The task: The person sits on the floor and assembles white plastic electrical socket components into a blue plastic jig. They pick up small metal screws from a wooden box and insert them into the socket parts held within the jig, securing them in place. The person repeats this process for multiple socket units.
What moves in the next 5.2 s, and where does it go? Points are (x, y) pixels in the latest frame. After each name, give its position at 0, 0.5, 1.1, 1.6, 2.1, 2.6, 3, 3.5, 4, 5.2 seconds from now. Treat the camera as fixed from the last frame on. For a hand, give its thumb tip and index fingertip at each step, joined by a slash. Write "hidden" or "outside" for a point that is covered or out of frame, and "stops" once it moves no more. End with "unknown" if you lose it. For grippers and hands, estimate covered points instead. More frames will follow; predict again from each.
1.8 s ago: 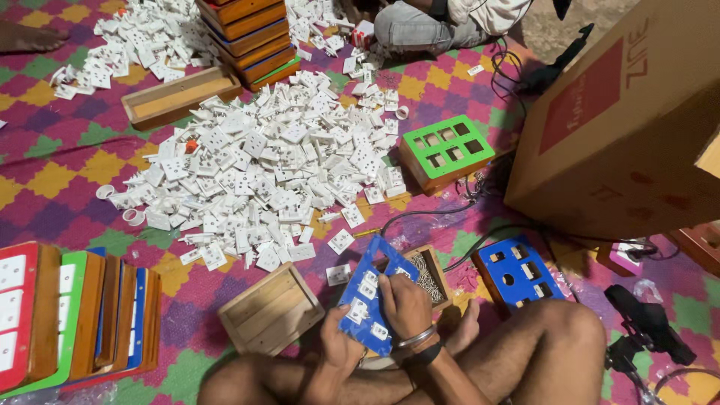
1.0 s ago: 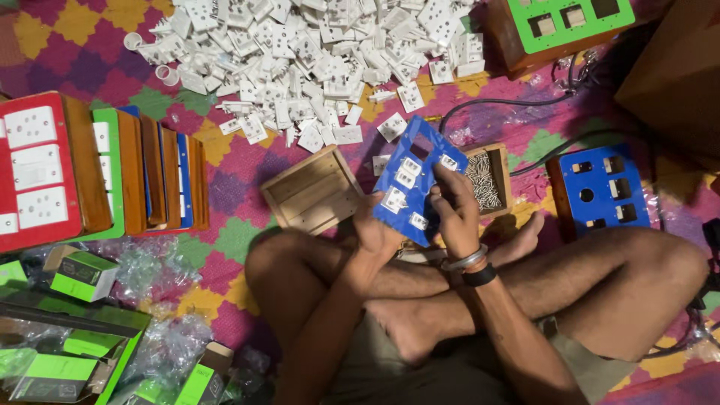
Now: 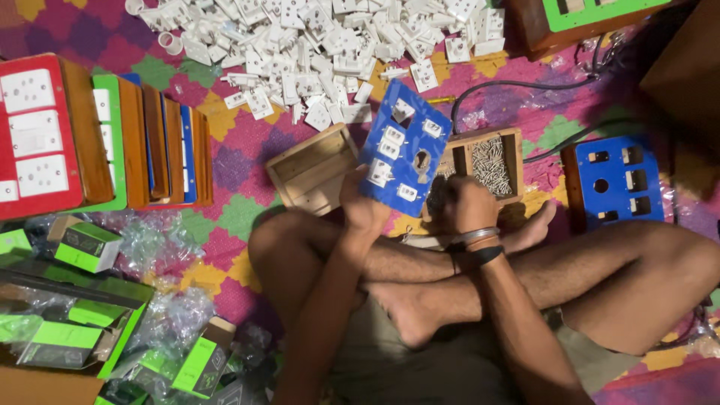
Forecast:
blue plastic switchboard plate: (405, 149) (426, 161) (426, 161) (423, 159) (413, 156) (416, 160) (442, 183) stops
left hand: (363, 170)/(381, 158) (393, 180)/(418, 157) (388, 182)/(412, 159) (383, 177)/(410, 156) (377, 173)/(402, 165) (382, 179)/(400, 150) (413, 192)/(434, 167) (418, 194)/(440, 170) (420, 194)/(440, 163) (423, 196)/(444, 169)
right hand: (448, 188)/(445, 185) (433, 173)/(427, 170) (428, 174)/(428, 174) (433, 195)/(425, 186) (449, 197)/(449, 190) (454, 186)/(453, 175) (461, 172)/(464, 163) (462, 174)/(467, 167) (455, 169)/(460, 165) (460, 158)/(467, 165)

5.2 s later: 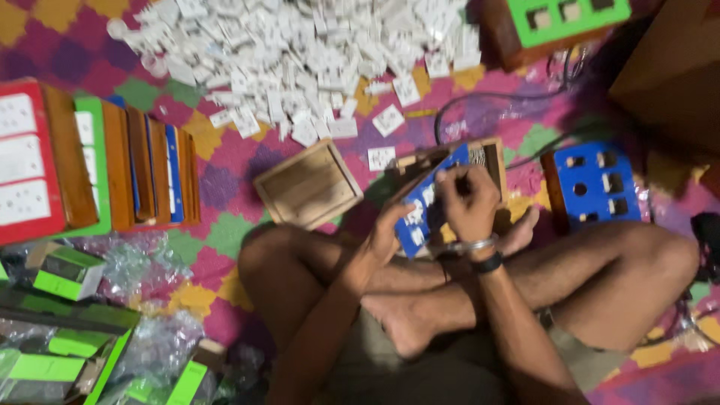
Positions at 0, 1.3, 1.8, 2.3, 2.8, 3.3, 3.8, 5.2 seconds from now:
blue plastic switchboard plate: (429, 199) (432, 202) (432, 207) (429, 207) (432, 205) (432, 205) (437, 206) (407, 185)
left hand: (411, 207)/(430, 180) (412, 206)/(432, 177) (409, 207)/(430, 181) (406, 207)/(428, 181) (408, 207)/(427, 179) (410, 207)/(429, 181) (448, 251)/(444, 200) (363, 191)/(392, 173)
right hand: (445, 169)/(452, 175) (441, 183)/(451, 183) (443, 184)/(451, 187) (438, 185)/(446, 187) (440, 188)/(444, 182) (443, 187)/(450, 183) (475, 194)/(457, 186) (448, 201)/(450, 196)

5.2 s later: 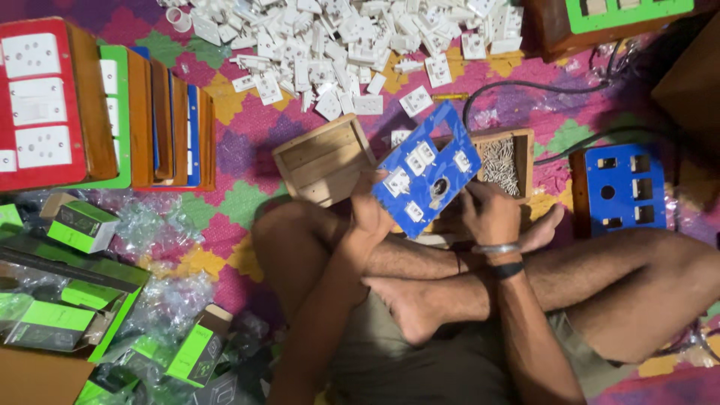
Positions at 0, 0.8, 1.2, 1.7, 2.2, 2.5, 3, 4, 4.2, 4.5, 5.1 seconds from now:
blue plastic switchboard plate: (426, 170) (454, 195) (456, 197) (455, 197) (459, 197) (461, 198) (442, 189) (422, 172) (438, 184) (445, 189) (445, 187)
left hand: (381, 172)/(411, 156) (421, 187)/(449, 177) (423, 191)/(450, 179) (426, 194)/(453, 174) (431, 202)/(457, 174) (436, 205)/(462, 174) (396, 179)/(423, 164) (376, 169)/(400, 160) (398, 174)/(423, 172) (412, 180)/(429, 167) (418, 179)/(434, 168)
right hand: (465, 191)/(468, 185) (476, 178)/(475, 169) (475, 177)/(473, 174) (472, 175)/(475, 172) (483, 165)/(488, 170) (481, 173)/(492, 177) (511, 166)/(520, 165) (480, 184)/(484, 182) (465, 176)/(467, 168) (449, 172)/(451, 164) (448, 173)/(452, 169)

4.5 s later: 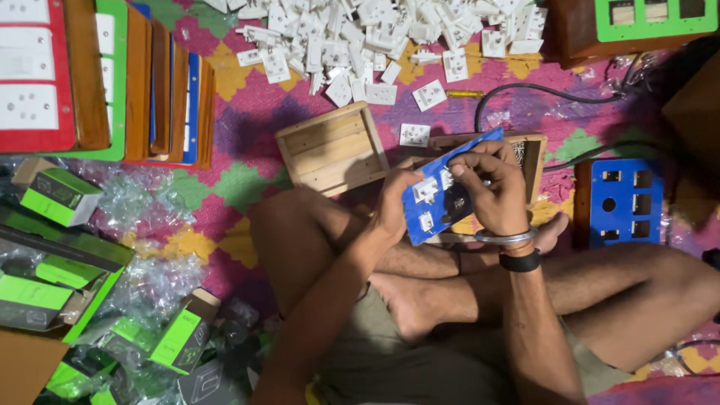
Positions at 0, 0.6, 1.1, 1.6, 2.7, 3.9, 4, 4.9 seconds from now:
blue plastic switchboard plate: (448, 187) (448, 185) (452, 188) (442, 173) (449, 179) (460, 190) (460, 191) (464, 195)
left hand: (415, 175)/(433, 164) (422, 175)/(438, 164) (427, 180)/(443, 170) (399, 171)/(412, 154) (415, 169)/(434, 155) (435, 182)/(451, 172) (437, 183)/(451, 173) (441, 188)/(457, 176)
right hand: (454, 170)/(457, 162) (454, 172)/(459, 168) (464, 165)/(472, 169) (498, 189)/(501, 182) (473, 188)/(475, 180) (462, 182)/(469, 173) (462, 181)/(471, 175) (486, 168)/(501, 169)

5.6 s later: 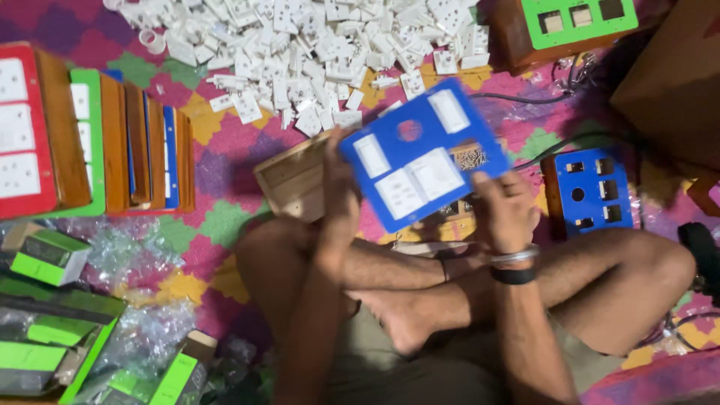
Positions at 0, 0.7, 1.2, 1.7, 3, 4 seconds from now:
blue plastic switchboard plate: (424, 154) (376, 145) (406, 164) (405, 165) (395, 164) (397, 166)
white plastic socket: (413, 83) (424, 79) (450, 184) (448, 178) (436, 177) (439, 173)
left hand: (353, 159)/(366, 128) (305, 147)/(335, 130) (344, 147)/(372, 132) (335, 149)/(368, 134) (338, 160)/(363, 151) (342, 161)/(372, 150)
right hand: (477, 175)/(474, 171) (421, 90)/(424, 71) (465, 184)/(456, 163) (453, 176)/(464, 159) (478, 192)/(481, 186) (448, 194)/(453, 186)

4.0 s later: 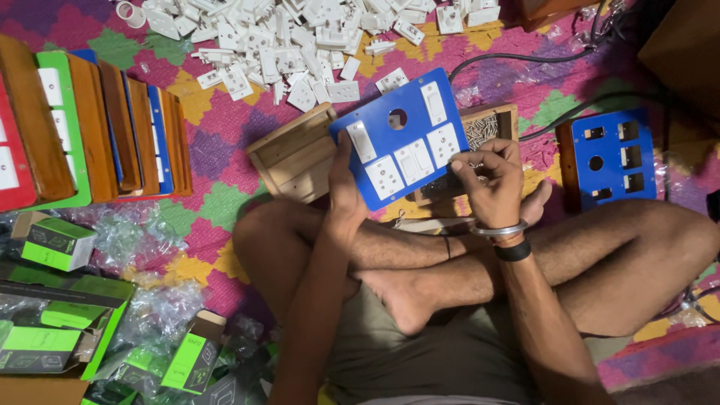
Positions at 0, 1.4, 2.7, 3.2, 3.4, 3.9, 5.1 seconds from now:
blue plastic switchboard plate: (399, 138) (413, 153) (435, 142) (420, 186) (419, 174) (404, 163) (395, 150)
white plastic socket: (443, 145) (454, 165) (465, 153) (435, 151) (415, 137) (402, 124) (389, 114)
left hand: (341, 135)/(373, 122) (359, 141)/(385, 131) (443, 214)/(447, 159) (410, 204)/(422, 142) (378, 179)/(403, 129) (364, 165)/(385, 129) (353, 157)/(364, 156)
right hand: (454, 166)/(459, 158) (465, 157)/(461, 150) (492, 144)/(490, 117) (440, 102)/(444, 126) (424, 90)/(421, 99) (457, 157)/(453, 160) (440, 174)/(437, 165)

